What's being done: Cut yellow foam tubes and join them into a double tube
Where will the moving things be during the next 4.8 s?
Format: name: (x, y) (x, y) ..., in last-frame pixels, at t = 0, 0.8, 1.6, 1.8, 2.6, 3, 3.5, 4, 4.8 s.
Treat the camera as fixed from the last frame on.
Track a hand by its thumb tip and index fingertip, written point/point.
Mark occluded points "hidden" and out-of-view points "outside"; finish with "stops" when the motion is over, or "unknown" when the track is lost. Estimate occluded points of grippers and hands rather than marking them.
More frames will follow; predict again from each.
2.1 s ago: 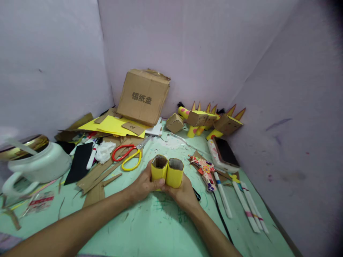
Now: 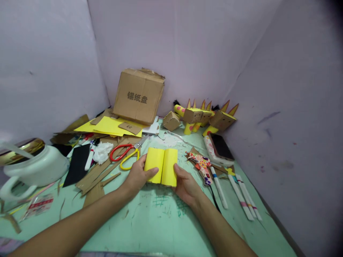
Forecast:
yellow paper-wrapped cardboard tube: (154, 166) (154, 167) (156, 169) (156, 169) (157, 167) (158, 166) (162, 164) (162, 164) (162, 161)
yellow paper-wrapped cardboard tube: (170, 167) (170, 170) (173, 174) (173, 174) (173, 174) (173, 171) (175, 168) (175, 167) (175, 164)
black marker pen: (194, 186) (194, 186) (194, 186) (194, 186) (188, 159) (189, 168) stops
left hand: (162, 168)/(158, 156) (164, 178)/(162, 163) (160, 183)/(162, 162) (160, 182)/(162, 167) unknown
right hand: (172, 164)/(164, 163) (167, 177)/(168, 162) (183, 181)/(181, 156) (186, 169)/(184, 161) (190, 167)/(184, 159) (167, 183)/(167, 168) (173, 171)/(167, 166) (173, 168)/(167, 164) (177, 165)/(171, 161)

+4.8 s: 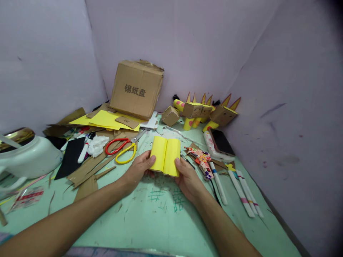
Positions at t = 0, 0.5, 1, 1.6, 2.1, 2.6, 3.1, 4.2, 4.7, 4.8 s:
yellow paper-wrapped cardboard tube: (158, 154) (157, 158) (157, 164) (157, 163) (158, 165) (158, 169) (158, 169) (160, 180) (157, 160) (156, 162)
yellow paper-wrapped cardboard tube: (172, 157) (174, 162) (174, 166) (172, 164) (176, 166) (177, 171) (177, 171) (178, 181) (172, 164) (171, 163)
left hand: (159, 156)/(161, 152) (161, 170)/(160, 155) (158, 180)/(161, 164) (162, 173)/(163, 166) (161, 181)/(163, 164) (160, 190)/(162, 161) (150, 188)/(162, 162) (165, 200)/(166, 186) (159, 164)/(161, 163) (160, 165)/(159, 166)
right hand: (173, 158)/(168, 154) (170, 170)/(169, 154) (167, 180)/(165, 168) (168, 172)/(164, 160) (165, 180)/(167, 164) (170, 190)/(173, 161) (175, 191)/(177, 163) (172, 196)/(172, 183) (171, 170)/(165, 160) (170, 166)/(166, 160)

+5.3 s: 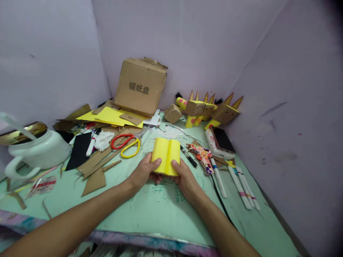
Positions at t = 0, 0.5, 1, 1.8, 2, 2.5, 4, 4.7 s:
yellow paper-wrapped cardboard tube: (160, 156) (160, 157) (160, 169) (161, 163) (153, 140) (155, 136) stops
yellow paper-wrapped cardboard tube: (173, 158) (175, 158) (177, 167) (182, 161) (182, 160) (168, 169) (182, 166) (186, 166)
left hand: (164, 159)/(161, 160) (165, 164)/(164, 155) (161, 181)/(165, 170) (164, 175)/(165, 160) (158, 146)/(155, 142) (170, 165)/(169, 154) (145, 141)/(143, 137) (144, 142)/(145, 136)
right hand: (172, 159)/(166, 157) (172, 164)/(169, 156) (168, 183)/(168, 171) (172, 172)/(173, 164) (177, 167)/(176, 158) (173, 179)/(163, 160) (182, 174)/(176, 157) (183, 173)/(179, 157)

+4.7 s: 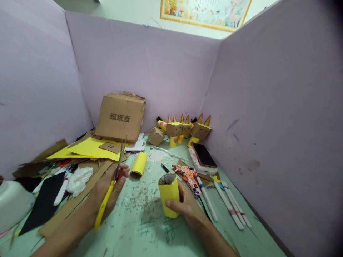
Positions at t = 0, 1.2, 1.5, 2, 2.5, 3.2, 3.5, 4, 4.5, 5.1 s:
yellow paper-wrapped cardboard tube: (169, 196) (170, 199) (170, 199) (172, 194) (172, 194) (173, 200) (172, 200) (173, 200) stops
red and yellow handled scissors: (115, 179) (136, 202) (136, 202) (136, 201) (136, 203) (134, 206) (135, 207) (135, 203) (135, 204) (134, 208)
left hand: (123, 176)/(126, 169) (135, 194)/(145, 182) (131, 196)/(146, 183) (128, 197)/(145, 185) (127, 200)/(144, 191) (128, 201)/(144, 196) (131, 203)/(146, 198) (131, 197)/(144, 193) (131, 198)/(142, 193) (124, 205)/(139, 201)
right hand: (167, 205)/(162, 185) (170, 210)/(163, 197) (170, 210)/(164, 198) (171, 205)/(163, 192) (170, 204)/(162, 187) (168, 221)/(161, 202) (168, 215)/(161, 201) (171, 216)/(162, 201) (171, 217)/(162, 203) (173, 215)/(163, 205)

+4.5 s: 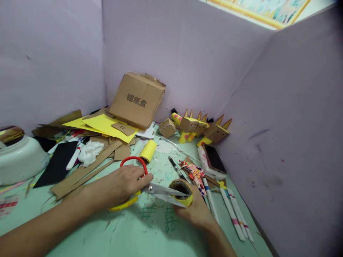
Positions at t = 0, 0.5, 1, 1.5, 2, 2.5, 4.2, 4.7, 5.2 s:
yellow paper-wrapped cardboard tube: (181, 193) (181, 195) (181, 194) (182, 192) (182, 191) (182, 189) (182, 186) (183, 184) (184, 183)
left hand: (139, 181)/(150, 179) (131, 185)/(146, 186) unknown
right hand: (175, 209)/(169, 193) (177, 207)/(169, 195) (177, 203)/(170, 192) (177, 200)/(171, 190) unknown

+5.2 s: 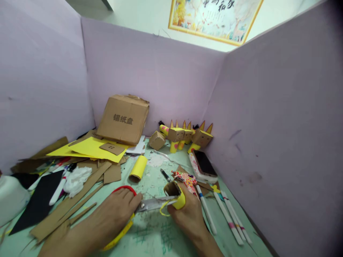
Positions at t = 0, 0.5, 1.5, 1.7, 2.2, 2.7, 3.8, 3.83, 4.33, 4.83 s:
left hand: (127, 205)/(140, 202) (125, 209)/(139, 204) (126, 202)/(138, 201) (127, 205)/(137, 204) (123, 205)/(141, 200) (118, 204)/(135, 202) (122, 207)/(136, 207) (123, 207)/(136, 206) (123, 206)/(138, 204) (121, 207)/(135, 206)
right hand: (175, 204)/(168, 191) (173, 202)/(168, 189) (169, 211)/(163, 196) (169, 212)/(163, 197) (171, 211)/(163, 197) (170, 215)/(163, 201) (169, 214)/(163, 202) (169, 214)/(163, 202) (172, 205)/(166, 188) (171, 205)/(166, 191)

